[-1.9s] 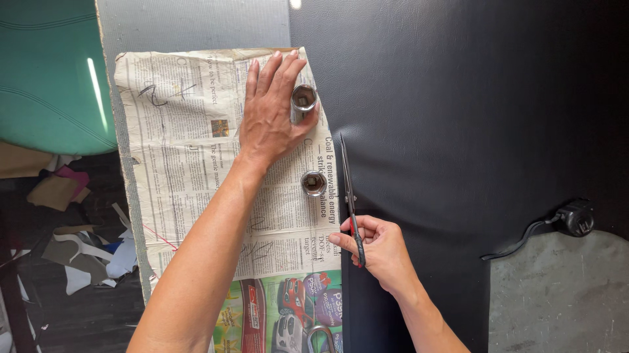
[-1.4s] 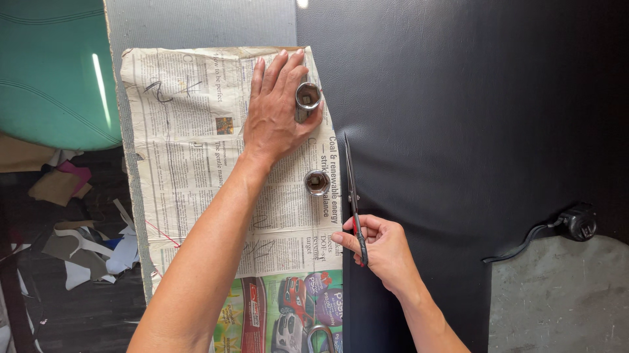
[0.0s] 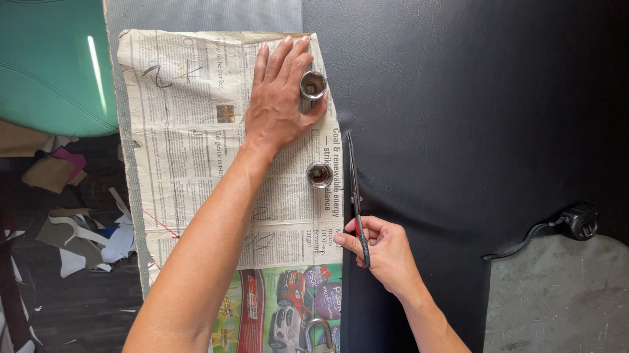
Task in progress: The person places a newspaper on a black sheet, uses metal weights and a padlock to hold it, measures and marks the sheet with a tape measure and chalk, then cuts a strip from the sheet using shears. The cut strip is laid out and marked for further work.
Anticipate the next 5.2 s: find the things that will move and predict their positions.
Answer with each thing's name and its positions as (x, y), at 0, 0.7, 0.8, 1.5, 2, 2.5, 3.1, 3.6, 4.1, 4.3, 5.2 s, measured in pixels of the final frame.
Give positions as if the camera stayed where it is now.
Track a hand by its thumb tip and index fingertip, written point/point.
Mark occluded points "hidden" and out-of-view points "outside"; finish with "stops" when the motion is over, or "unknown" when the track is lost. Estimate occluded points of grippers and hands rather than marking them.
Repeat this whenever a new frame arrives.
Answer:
red and black handled shears: (356, 201) (359, 185) (357, 178) (355, 159) (352, 150) (344, 137) (340, 106) (338, 78) (336, 55) (335, 53) outside
newspaper pattern: (236, 181) (234, 180) (234, 180) (232, 179) (234, 177) (231, 178) (232, 177) (232, 176) (231, 176) (230, 177) (219, 164)
right hand: (337, 237)/(342, 233) (340, 220)/(349, 216) (340, 214)/(349, 210) (337, 194)/(346, 193) (334, 184)/(342, 186) (325, 168)/(331, 172) (320, 137)/(329, 144) (318, 103)/(326, 116) (315, 82)/(325, 98) (315, 81)/(325, 96) (421, 11)/outside

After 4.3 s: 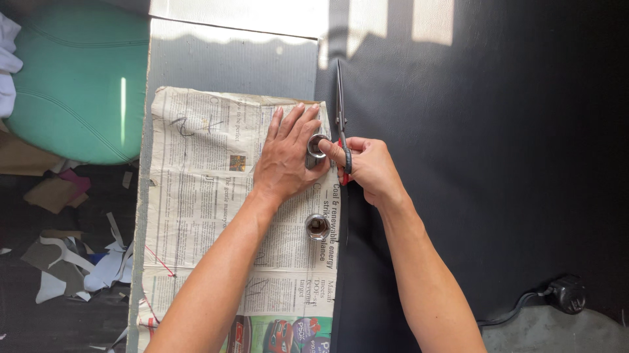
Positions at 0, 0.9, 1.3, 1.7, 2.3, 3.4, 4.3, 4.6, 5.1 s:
red and black handled shears: (341, 123) (386, 64) (385, 68) (372, 66) (398, 323) outside outside outside outside
newspaper pattern: (234, 222) (224, 213) (224, 212) (226, 211) (224, 226) (241, 230) (342, 244) (366, 272) (366, 263)
metal socket weight: (317, 148) (317, 148) (317, 148) (317, 148) (317, 148) (317, 148) (457, 328) outside outside
large black leather sheet: (472, 178) (472, 178) (472, 178) (472, 178) (472, 178) (575, 164) outside stops
wide black leather strip: hidden (330, 119) (330, 119) (330, 119) (330, 119) (330, 119) (488, 351) outside outside
left hand: (326, 159)/(319, 121) (323, 162)/(317, 123) (323, 164)/(316, 124) (322, 164)/(316, 125) (329, 151)/(318, 120) (323, 150)/(313, 119) (414, 312)/(439, 297) (429, 349)/(468, 345) (430, 346)/(466, 343)
right hand: (322, 144)/(329, 156) (416, 94)/(411, 78) (411, 97)/(407, 82) (396, 99)/(395, 82) (398, 348)/(402, 314) outside outside outside outside

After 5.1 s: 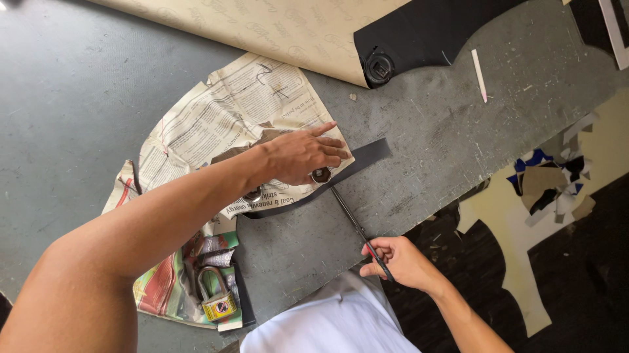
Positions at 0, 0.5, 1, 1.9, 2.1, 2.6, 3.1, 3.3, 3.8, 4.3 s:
red and black handled shears: (360, 231) (358, 232) (359, 232) (359, 232) (359, 232) (358, 231) (358, 230) (370, 230) (444, 129) (447, 131)
newspaper pattern: (201, 157) (198, 166) (198, 165) (199, 164) (199, 164) (197, 166) (197, 174) (200, 180) (271, 149) (271, 149)
left hand: (315, 189)/(343, 168) (312, 189)/(345, 168) (312, 189)/(346, 166) (312, 187)/(344, 167) (312, 187)/(345, 166) (314, 186)/(345, 166) (325, 181)/(343, 163) (340, 181)/(346, 160) (382, 148)/(350, 149) (377, 173)/(367, 172)
right hand: (361, 274)/(365, 259) (355, 274)/(362, 259) (355, 272)/(366, 259) (354, 271)/(364, 262) (354, 272)/(364, 262) (352, 270)/(363, 261) (355, 269)/(363, 261) (380, 270)/(383, 259) (468, 159)/(467, 147) (485, 144)/(474, 135)

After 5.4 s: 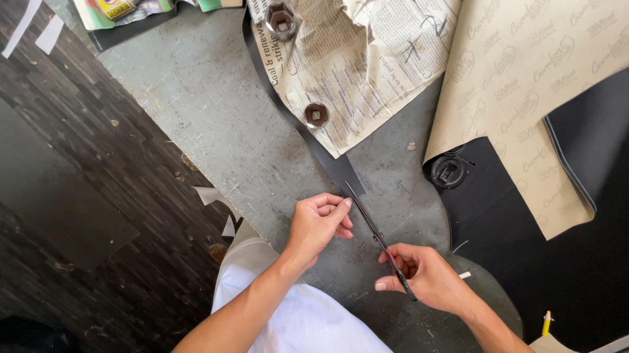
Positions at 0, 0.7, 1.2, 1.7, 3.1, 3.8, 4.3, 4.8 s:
red and black handled shears: (378, 238) (373, 233) (372, 231) (365, 219) (325, 166) (336, 235) (416, 333) (404, 332)
wide black leather strip: (319, 155) (318, 152) (317, 151) (315, 148) (305, 133) (336, 160) stops
thin black leather offcut: hidden hidden hidden hidden (328, 167) (327, 209) (312, 251) (312, 251)
left hand: (349, 201)/(352, 208) (346, 200)/(349, 203) (345, 201)/(349, 204) (346, 202)/(349, 206) (348, 202)/(351, 206) (327, 248)/(321, 255) (267, 169)/(261, 141) (315, 142)/(337, 123)
right hand: (376, 285)/(383, 269) (371, 284)/(379, 266) (373, 284)/(381, 269) (369, 275)/(379, 259) (347, 234)/(355, 222) (358, 252)/(373, 237) (374, 293)/(401, 280) (368, 305)/(410, 288)

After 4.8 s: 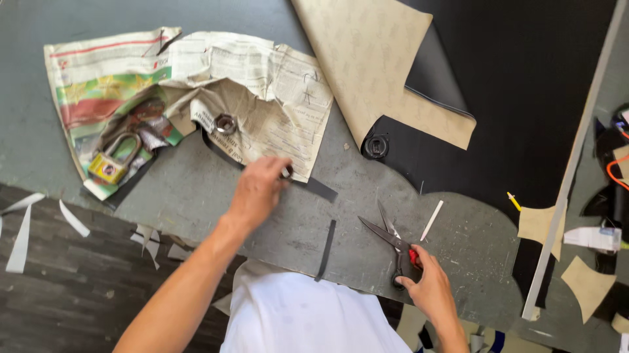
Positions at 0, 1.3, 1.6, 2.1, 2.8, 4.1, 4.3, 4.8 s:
red and black handled shears: (398, 244) (427, 249) stops
newspaper pattern: (192, 98) (192, 98) (192, 98) (192, 98) (192, 98) (180, 97) (175, 84) (158, 80)
metal socket weight: (286, 171) (403, 244) (408, 242) (416, 238) stops
metal socket weight: (225, 125) (311, 210) (325, 228) (323, 227) (384, 210) stops
yellow padlock: (114, 161) (114, 161) (114, 161) (121, 153) (116, 160) (235, 228) stops
wide black leather strip: (313, 187) (313, 187) (313, 187) (313, 187) (313, 187) (285, 204) (279, 202) (278, 202)
left hand: (283, 186)/(289, 166) (307, 227)/(322, 211) (295, 211)/(296, 193) (141, 164)/(120, 147) (124, 177)/(110, 142) (150, 130)/(112, 117) (140, 115)/(106, 90) (105, 107)/(40, 82)
right hand: (397, 280)/(415, 247) (397, 248)/(408, 230) (393, 232)/(406, 214) (318, 236)/(323, 214) (346, 214)/(352, 193) (358, 262)/(362, 246) (351, 269)/(356, 250) (356, 261)/(359, 250)

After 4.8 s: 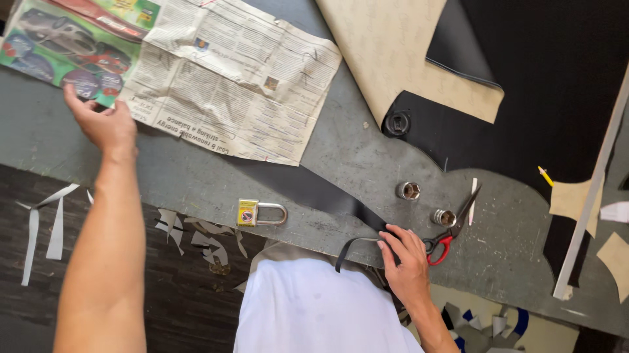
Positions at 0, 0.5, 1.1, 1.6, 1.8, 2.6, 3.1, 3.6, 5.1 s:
newspaper pattern: (172, 69) (174, 77) (175, 75) (177, 74) (177, 74) (177, 74) (177, 74) (177, 74) (260, 151)
left hand: (124, 98)/(61, 75) (247, 149)/(227, 119) (200, 141)/(182, 114) (207, 149)/(181, 115) (208, 150)/(181, 114) (209, 149)/(182, 112) (206, 151)/(180, 113) (194, 145)/(174, 103) (321, 178)/(328, 168)
right hand: (380, 244)/(383, 232) (337, 219)/(340, 195) (346, 223)/(347, 203) (348, 215)/(350, 205) (347, 215)/(350, 204) (348, 215)/(348, 205) (382, 214)/(381, 204) (404, 247)/(404, 238) (376, 212)/(369, 206)

